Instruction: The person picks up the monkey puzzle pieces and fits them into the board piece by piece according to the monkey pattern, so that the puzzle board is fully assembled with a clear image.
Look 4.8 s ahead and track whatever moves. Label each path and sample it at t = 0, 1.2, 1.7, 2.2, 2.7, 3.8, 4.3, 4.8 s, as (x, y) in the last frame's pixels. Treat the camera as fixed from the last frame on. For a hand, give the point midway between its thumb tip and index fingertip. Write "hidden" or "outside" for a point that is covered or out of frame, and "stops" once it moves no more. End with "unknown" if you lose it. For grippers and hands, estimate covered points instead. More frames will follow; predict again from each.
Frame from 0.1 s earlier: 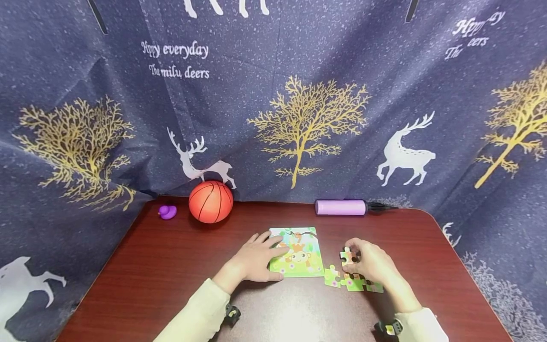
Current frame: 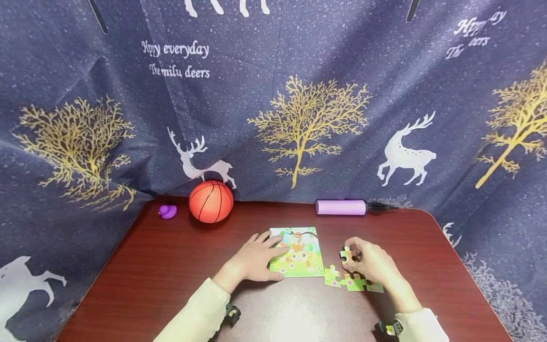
monkey puzzle center piece, orange and green: (349, 256) (332, 251) (310, 253) (297, 250) stops
right hand: (344, 256) (336, 245) (311, 247) (299, 246) (298, 246) (301, 258) (336, 252) (363, 259)

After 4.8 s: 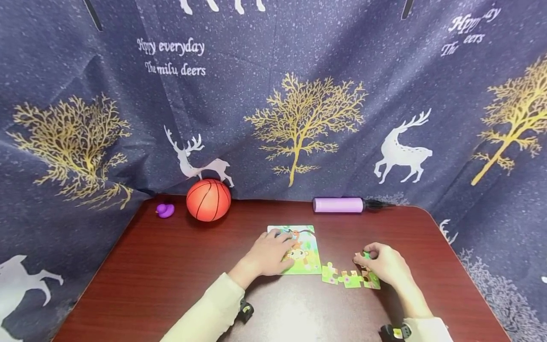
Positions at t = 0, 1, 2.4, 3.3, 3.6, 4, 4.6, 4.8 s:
monkey puzzle side piece with green leaves: (365, 258) (364, 256) (324, 245) (312, 246) (310, 246) stops
left hand: (294, 251) (298, 239) (297, 237) unknown
right hand: (360, 256) (363, 257) (327, 238) (315, 242) (312, 242) (309, 242) stops

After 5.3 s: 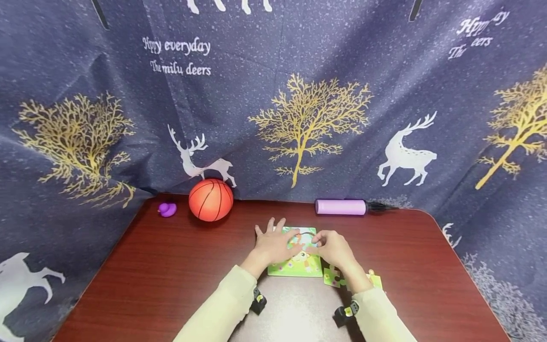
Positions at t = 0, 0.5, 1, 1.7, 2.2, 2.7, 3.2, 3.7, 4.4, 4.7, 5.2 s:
green puzzle corner piece with flowers: (332, 276) (332, 276) (333, 277) (332, 276) (332, 275) (329, 275) (324, 276) (306, 266) (284, 259) (280, 261) (279, 261)
left hand: (300, 238) (290, 251) (280, 266) stops
right hand: (310, 248) (317, 249) (333, 274) (333, 280) (331, 279) (331, 272) (325, 269) (308, 260) (287, 255) stops

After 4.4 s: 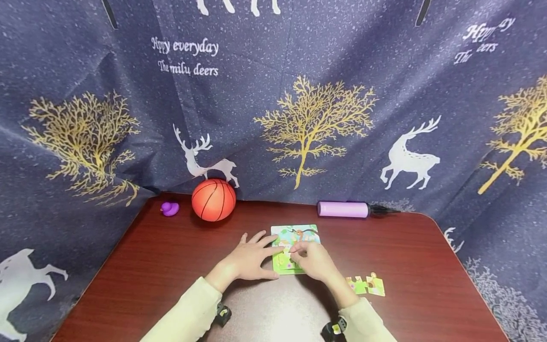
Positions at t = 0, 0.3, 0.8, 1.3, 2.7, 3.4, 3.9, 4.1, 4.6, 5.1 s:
green puzzle edge piece with orange markings: (358, 286) (358, 286) (358, 286) hidden (356, 283) (356, 283) (356, 283) (357, 283) (349, 277) (317, 266)
left hand: (280, 263) (281, 262) (284, 260) (284, 261) (286, 257) (290, 252) stops
right hand: (289, 256) (287, 257) (288, 258) (315, 259) (351, 286) (355, 288) (354, 286) (357, 287) (351, 276) (320, 260)

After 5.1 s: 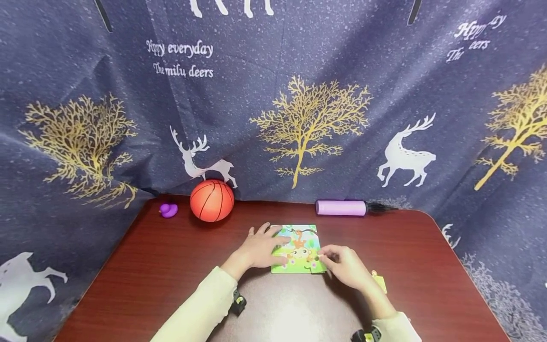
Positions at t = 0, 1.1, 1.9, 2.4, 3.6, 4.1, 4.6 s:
green puzzle edge piece with orange markings: (315, 264) (296, 259) (297, 262) (300, 269) stops
left hand: (288, 251) (288, 250) (291, 250) (296, 250) (303, 250) stops
right hand: (318, 258) (297, 254) (301, 260) (309, 262) (369, 282) (373, 284) (375, 288)

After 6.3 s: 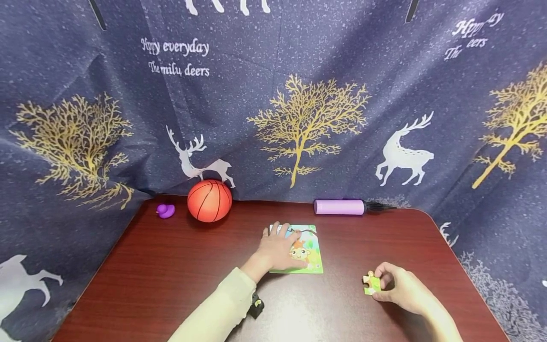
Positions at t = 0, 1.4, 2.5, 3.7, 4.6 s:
yellow-green puzzle corner piece: (373, 284) (363, 277) (314, 258) (313, 262) (314, 263)
left hand: (303, 250) (303, 250) (303, 249) (304, 249) (306, 285)
right hand: (373, 290) (364, 281) (318, 259) (312, 258) (312, 257)

